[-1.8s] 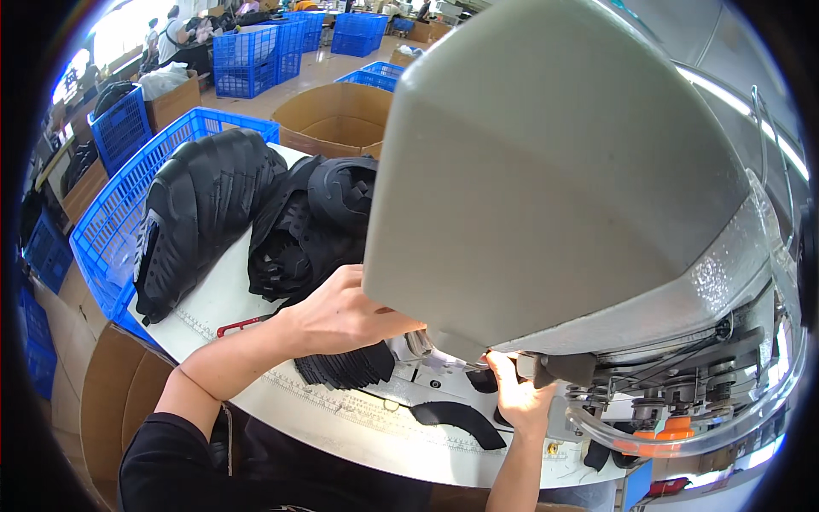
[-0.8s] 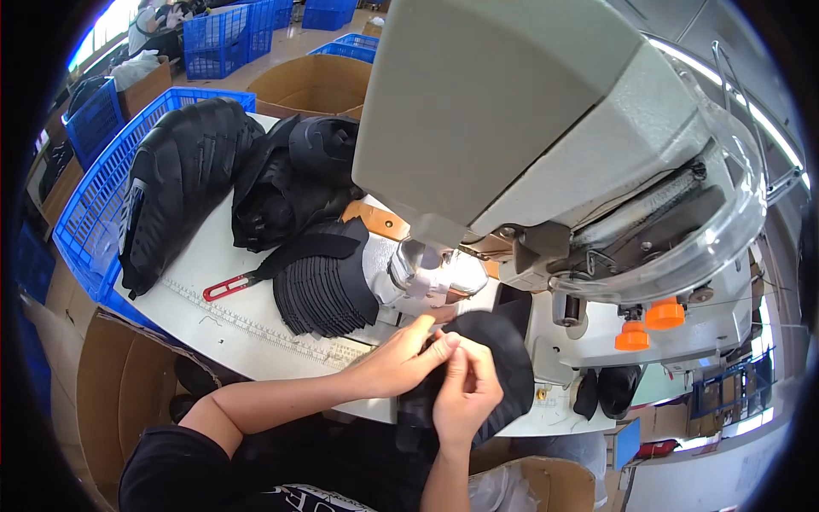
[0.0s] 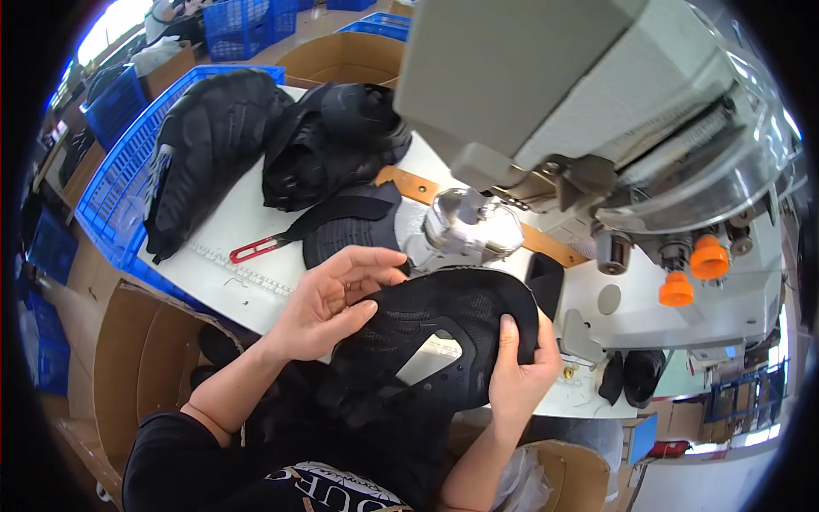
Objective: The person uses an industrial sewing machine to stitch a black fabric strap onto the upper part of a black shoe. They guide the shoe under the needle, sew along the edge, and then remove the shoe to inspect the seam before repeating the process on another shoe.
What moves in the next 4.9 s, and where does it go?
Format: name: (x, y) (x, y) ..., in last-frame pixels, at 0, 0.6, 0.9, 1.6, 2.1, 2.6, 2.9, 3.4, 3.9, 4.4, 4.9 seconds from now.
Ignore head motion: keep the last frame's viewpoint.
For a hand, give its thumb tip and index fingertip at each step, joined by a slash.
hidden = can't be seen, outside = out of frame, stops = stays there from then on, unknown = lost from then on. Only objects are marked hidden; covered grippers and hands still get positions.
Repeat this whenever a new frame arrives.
black shoe upper: (429, 335) (405, 350) (394, 364) (395, 354) (427, 353) (433, 365) (432, 363) (426, 358) (425, 358) (402, 349) (167, 219)
red thread snips: (260, 247) (260, 247) (260, 247) (260, 247) (263, 264) (381, 329) (383, 327) (374, 320) (371, 322) (291, 278) (291, 278)
left hand: (377, 308)/(398, 252) (442, 288)/(427, 283) (424, 276)/(419, 319) (405, 278)/(408, 296) (262, 267)/(271, 262) (369, 332)/(390, 315) (373, 331)/(389, 318) (363, 326)/(377, 306) (364, 324)/(373, 316) (332, 321)/(338, 278) (132, 164)/(146, 159)
right hand: (505, 319)/(514, 303) (478, 301)/(480, 309) (493, 297)/(451, 310) (464, 282)/(457, 317) (531, 294)/(506, 322) (535, 318)/(511, 345) (536, 320)/(511, 347) (533, 312)/(508, 344) (532, 313)/(509, 345) (505, 290)/(488, 326) (212, 222)/(217, 193)

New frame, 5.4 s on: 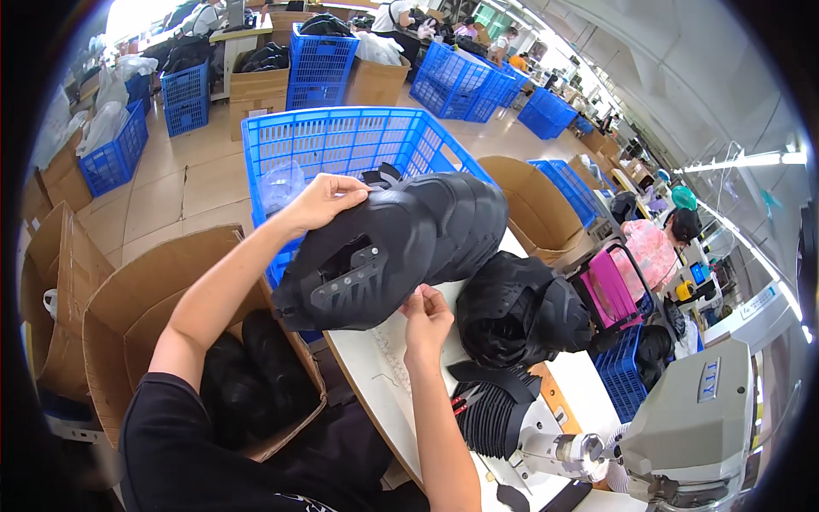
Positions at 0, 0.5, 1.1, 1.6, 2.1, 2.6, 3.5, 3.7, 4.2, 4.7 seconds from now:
black shoe upper: (361, 260) (379, 254) (383, 250) (401, 247) hidden hidden hidden hidden hidden hidden
black shoe upper: hidden hidden hidden hidden (558, 327) (533, 299) (525, 281) (533, 277) (609, 356) (559, 472)
curved black fabric strap: (493, 376) (493, 376) (493, 376) (493, 376) (493, 376) (493, 376) (493, 376) (493, 376) (493, 376) (525, 387)
stack of black shoe uppers: (454, 227) (447, 227) (442, 225) (439, 226) (418, 219) stops
bundle of black and grey shoe uppers: (518, 311) (518, 311) (518, 311) (518, 311) (517, 330) (540, 348) (595, 369) stops
left hand: (369, 190)/(375, 191) (385, 185)/(390, 187) (382, 187)/(384, 171) (419, 268)/(415, 206) (561, 322)/(584, 308) (526, 297)/(526, 273) (534, 245)/(530, 238) (544, 212)/(542, 205) (570, 379)/(581, 389) (505, 381)/(522, 376)
right hand: (414, 286)/(411, 286) (424, 281)/(420, 282) (427, 288)/(426, 284) (435, 376)/(440, 358) (481, 511)/(481, 499) (475, 501)/(473, 489) (475, 489)/(472, 478) (489, 479)/(488, 467) (590, 437)/(592, 400) (587, 502)/(593, 482)

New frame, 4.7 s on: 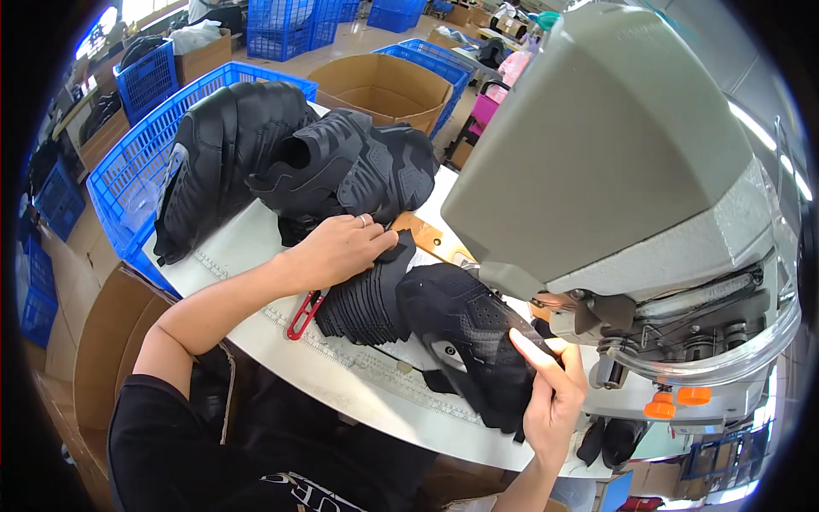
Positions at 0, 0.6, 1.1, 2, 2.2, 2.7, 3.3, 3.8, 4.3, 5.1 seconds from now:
black shoe upper: (467, 339) (464, 360) (451, 373) (454, 371) (451, 370) (452, 375) (450, 372) (453, 367) (460, 358) (473, 365)
curved black fabric strap: (390, 253) (431, 313) (375, 376) (371, 374) (369, 372) (369, 375) (388, 352) (392, 359) (400, 331) (416, 370)
left hand: (365, 257)/(379, 242) (416, 346)/(452, 321) (431, 347)/(479, 311) (436, 339)/(449, 307) (436, 339)/(450, 306) (437, 341)/(453, 311) (396, 320)/(459, 327) (426, 323)/(467, 314) (420, 306)/(465, 299) (437, 320)/(459, 309)
right hand: (535, 368)/(522, 338) (489, 371)/(491, 335) (496, 363)/(490, 335) (496, 354)/(491, 325) (495, 355)/(491, 324) (495, 357)/(493, 326) (494, 358)/(494, 328) (491, 357)/(491, 328) (502, 354)/(497, 326) (522, 358)/(510, 332)

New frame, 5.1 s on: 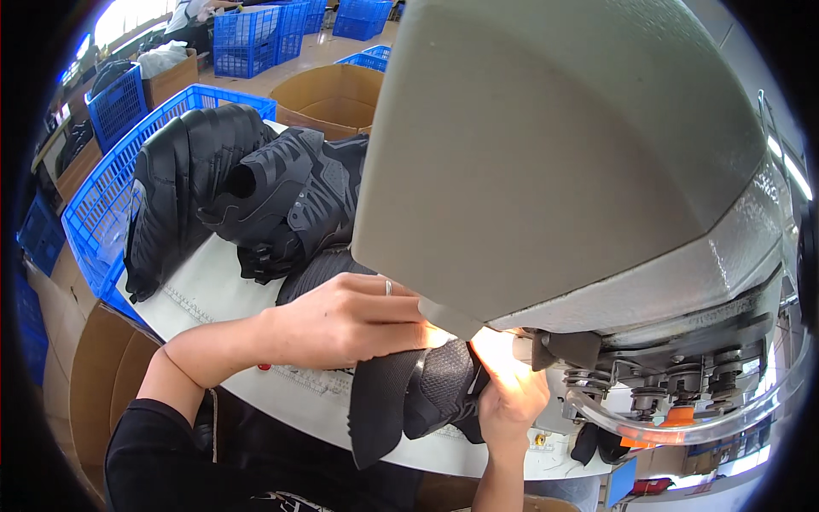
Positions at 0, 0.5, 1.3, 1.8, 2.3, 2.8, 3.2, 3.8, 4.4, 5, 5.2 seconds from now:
black shoe upper: (445, 387) (463, 380) (454, 382) (479, 351) (483, 364) (486, 350) (490, 352) (494, 351) (495, 358) hidden hidden
curved black fabric strap: (381, 399) (412, 416) (480, 349) (458, 404) (448, 406) (468, 405) (467, 404) (476, 403) (482, 397) (481, 392) (482, 389)
left hand: (400, 345)/(421, 333) (414, 353)/(425, 341) (425, 341)/(439, 319) (413, 352)/(432, 340) (412, 348)/(434, 339) (419, 352)/(428, 348) (415, 347)/(428, 344) (421, 357)/(439, 348) stops
right hand: (501, 372)/(485, 347) (508, 357)/(495, 340) (443, 396)/(455, 369) (442, 404)/(458, 379) (459, 397)/(469, 377) (471, 392)/(477, 376) (467, 389)/(472, 373) (470, 390)/(482, 373) (476, 390)/(490, 377) stops

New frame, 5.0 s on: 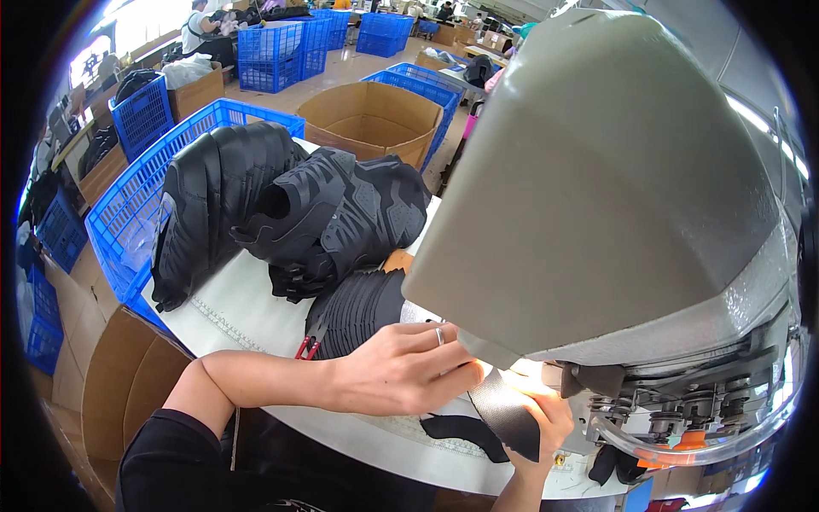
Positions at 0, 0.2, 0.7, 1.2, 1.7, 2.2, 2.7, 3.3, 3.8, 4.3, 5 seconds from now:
black shoe upper: hidden hidden hidden hidden hidden hidden (508, 378) (512, 381) (506, 386) (500, 407) (497, 400)
curved black fabric strap: (507, 412) (508, 409) (504, 412) (499, 409) (495, 409) (492, 407) (490, 403) (488, 400) (484, 397) stops
left hand: (456, 374)/(465, 364) (454, 379)/(468, 367) (449, 380)/(466, 371) (449, 374)/(465, 361) (443, 372)/(467, 362) (445, 371)/(463, 360) (442, 374)/(468, 361) (434, 371)/(466, 357) (438, 372)/(462, 360) stops
right hand: (501, 408)/(517, 397) (498, 412)/(516, 396) (499, 412)/(509, 394) (495, 416)/(506, 399) (500, 410)/(503, 401) (491, 410)/(495, 398) (481, 425)/(481, 405) (489, 408)/(491, 396) (494, 417)/(494, 408) (503, 420)/(500, 409) (511, 417)/(501, 404)

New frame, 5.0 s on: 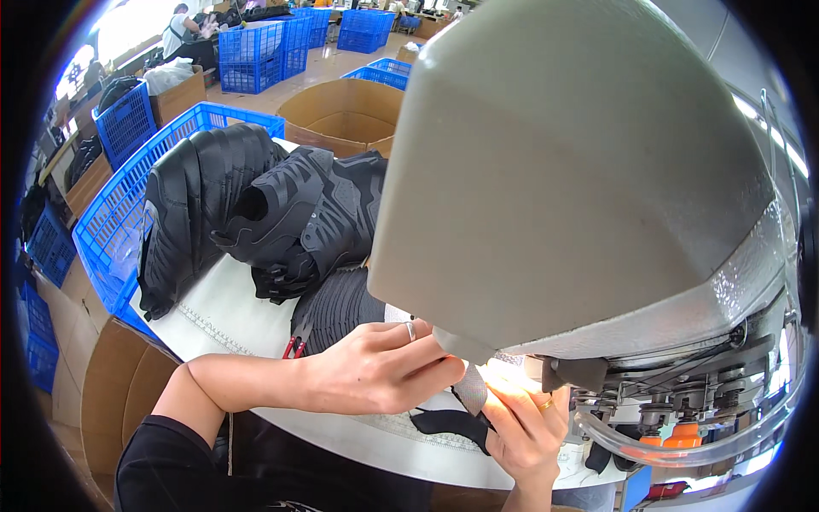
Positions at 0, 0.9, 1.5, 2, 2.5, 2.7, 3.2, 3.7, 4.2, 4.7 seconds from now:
black shoe upper: (484, 394) (483, 394) (501, 368) (502, 375) (504, 377) (505, 376) (503, 378) (513, 384) (507, 390) (506, 384)
left hand: (428, 368)/(446, 361) (426, 366)/(451, 354) (422, 371)/(442, 360) (425, 371)/(440, 360) (422, 372)/(438, 359) (422, 372)/(437, 359) (423, 371)/(438, 358) (421, 372)/(441, 358) (413, 365)/(432, 349) (411, 361)/(438, 352)
right hand: (500, 411)/(489, 398) (487, 406)/(480, 397) (478, 414)/(470, 400) (472, 409)/(469, 403) (466, 405)/(461, 400) (465, 405)/(457, 399) (456, 406)/(450, 397) (448, 399)/(443, 386) (437, 409)/(432, 383) (463, 411)/(451, 385)

